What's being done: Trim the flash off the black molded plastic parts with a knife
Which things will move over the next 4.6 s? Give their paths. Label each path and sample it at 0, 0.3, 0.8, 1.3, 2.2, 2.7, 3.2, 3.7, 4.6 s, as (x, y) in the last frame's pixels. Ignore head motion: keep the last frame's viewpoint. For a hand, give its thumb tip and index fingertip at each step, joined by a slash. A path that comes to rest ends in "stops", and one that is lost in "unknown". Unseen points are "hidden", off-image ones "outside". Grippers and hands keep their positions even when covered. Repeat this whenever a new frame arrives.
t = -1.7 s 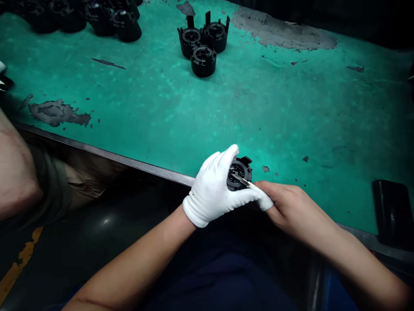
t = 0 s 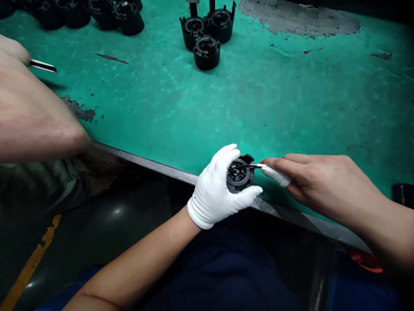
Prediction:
black round molded plastic part: (240, 175) (240, 173) (240, 175) (238, 175) (249, 174) (247, 175) (250, 174) (249, 174) (250, 178)
slim trimming knife: (260, 166) (263, 178) (258, 184) (267, 179) (271, 189) (267, 191) (273, 157) (276, 182) (277, 183)
left hand: (263, 193)/(240, 153) (262, 192)/(239, 152) (263, 195)/(238, 152) (259, 193)/(230, 154) (270, 200)/(250, 154) (270, 200)/(246, 154) (262, 225)/(243, 183) (267, 197)/(252, 151) (265, 187)/(252, 159)
right hand: (284, 175)/(264, 165) (284, 192)/(262, 181) (275, 203)/(258, 188) (267, 195)/(255, 180) (289, 204)/(268, 187) (282, 210)/(257, 194) (280, 172)/(266, 157) (291, 199)/(272, 182) (276, 198)/(265, 184)

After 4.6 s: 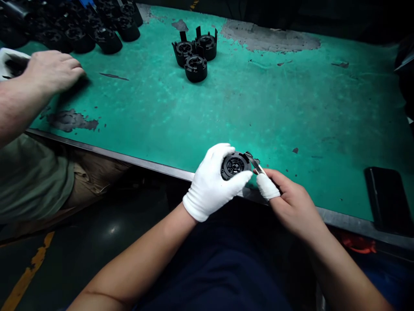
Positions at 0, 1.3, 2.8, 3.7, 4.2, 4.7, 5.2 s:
slim trimming knife: (261, 171) (253, 168) (264, 178) (255, 164) (255, 181) (254, 183) (250, 180)
left hand: (249, 174)/(236, 150) (259, 181)/(237, 140) (264, 182)/(238, 147) (242, 179)/(247, 141) (252, 190)/(235, 142) (253, 186)/(236, 145) (253, 184)/(236, 145)
right hand: (261, 184)/(252, 174) (265, 178)/(255, 166) (273, 188)/(264, 178) (266, 169)/(257, 161) (271, 196)/(256, 181) (269, 199)/(253, 181) (264, 194)/(249, 177)

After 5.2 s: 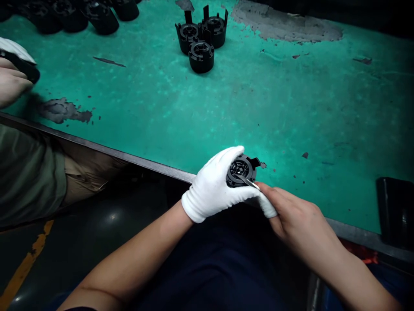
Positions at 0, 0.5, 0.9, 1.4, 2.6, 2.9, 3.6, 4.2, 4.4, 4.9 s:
black round molded plastic part: (241, 171) (240, 172) (227, 168) (236, 171) (239, 173) stops
slim trimming knife: (257, 187) (265, 186) (273, 184) (260, 178) (255, 175) (256, 174) (254, 169) (269, 180) (264, 184) (257, 187)
left hand: (261, 194)/(244, 149) (248, 187)/(248, 144) (243, 191)/(218, 135) (248, 187)/(239, 145) (250, 181)/(237, 148) (250, 181)/(238, 149) (252, 179)/(238, 150) (250, 190)/(243, 148) (251, 195)/(246, 147) (252, 192)/(254, 148)
right hand: (271, 204)/(256, 184) (283, 202)/(264, 185) (286, 197)/(270, 181) (280, 184)/(258, 175) (264, 186)/(256, 174) (265, 185)/(257, 172) (268, 181)/(259, 168) (275, 190)/(266, 181) (276, 197)/(262, 183) (276, 199)/(257, 184)

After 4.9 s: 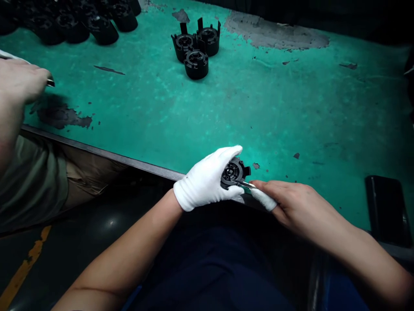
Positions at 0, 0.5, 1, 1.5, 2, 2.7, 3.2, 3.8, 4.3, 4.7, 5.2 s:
black round molded plastic part: (233, 174) (236, 174) (235, 173) (231, 171) (227, 173) (209, 148) (211, 145) (211, 146) (217, 189) (219, 196) (223, 193)
slim trimming knife: (251, 187) (252, 181) (258, 180) (225, 226) (231, 222) (267, 176) (233, 160) (236, 157) (245, 198) (250, 217) (230, 201)
left hand: (245, 191)/(246, 149) (245, 193)/(249, 151) (249, 192)/(242, 153) (249, 185)/(228, 150) (247, 187)/(221, 154) (200, 159)/(187, 124) (224, 159)/(208, 121) (223, 159)/(210, 123) (212, 171)/(222, 153) (228, 196)/(224, 188) (220, 183)/(224, 181)
right hand: (268, 198)/(250, 184) (272, 194)/(252, 180) (263, 193)/(250, 192) (232, 236)/(221, 235) (228, 220)/(220, 222) (267, 186)/(256, 176) (243, 167)/(236, 158) (247, 165)/(237, 156) (224, 216)/(226, 178) (245, 229)/(231, 209) (234, 203)/(218, 207)

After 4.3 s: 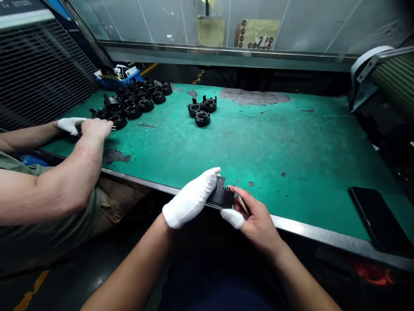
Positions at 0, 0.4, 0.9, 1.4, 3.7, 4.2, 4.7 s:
black round molded plastic part: (219, 194) (223, 204) (227, 204) (227, 202) hidden hidden (240, 195)
slim trimming knife: (240, 201) (250, 224) (234, 215) (232, 209) hidden hidden (266, 213)
left hand: (215, 179)/(222, 171) (229, 203)/(226, 199) (223, 197)/(226, 195) (221, 198)/(226, 195) unknown
right hand: (226, 213)/(227, 189) (245, 231)/(235, 220) (237, 215)/(225, 221) (235, 211)/(237, 228) unknown

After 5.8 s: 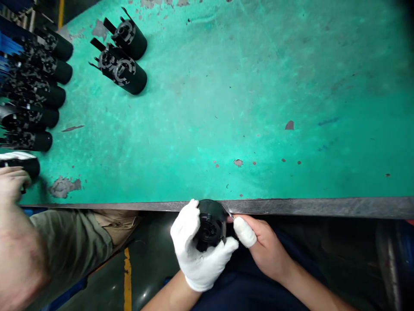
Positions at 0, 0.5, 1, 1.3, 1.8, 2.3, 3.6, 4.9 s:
black round molded plastic part: (210, 225) (211, 224) (205, 231) (170, 257) (168, 274) (204, 242) (212, 229) (181, 254)
slim trimming knife: (233, 218) (230, 216) (228, 215) (232, 220) (227, 247) (236, 229) (233, 224) (250, 229)
left hand: (232, 234)/(198, 219) (234, 235)/(202, 221) (226, 252)/(191, 218) (115, 293)/(151, 225) outside/(148, 238) (218, 245)/(199, 233) (225, 226)/(219, 230) (175, 306)/(166, 223)
right hand: (236, 227)/(223, 227) (234, 222)/(232, 237) (233, 223)/(226, 231) (234, 231)/(226, 225) (211, 276)/(210, 257) (230, 244)/(229, 252) (237, 231)/(224, 226) (250, 235)/(234, 230)

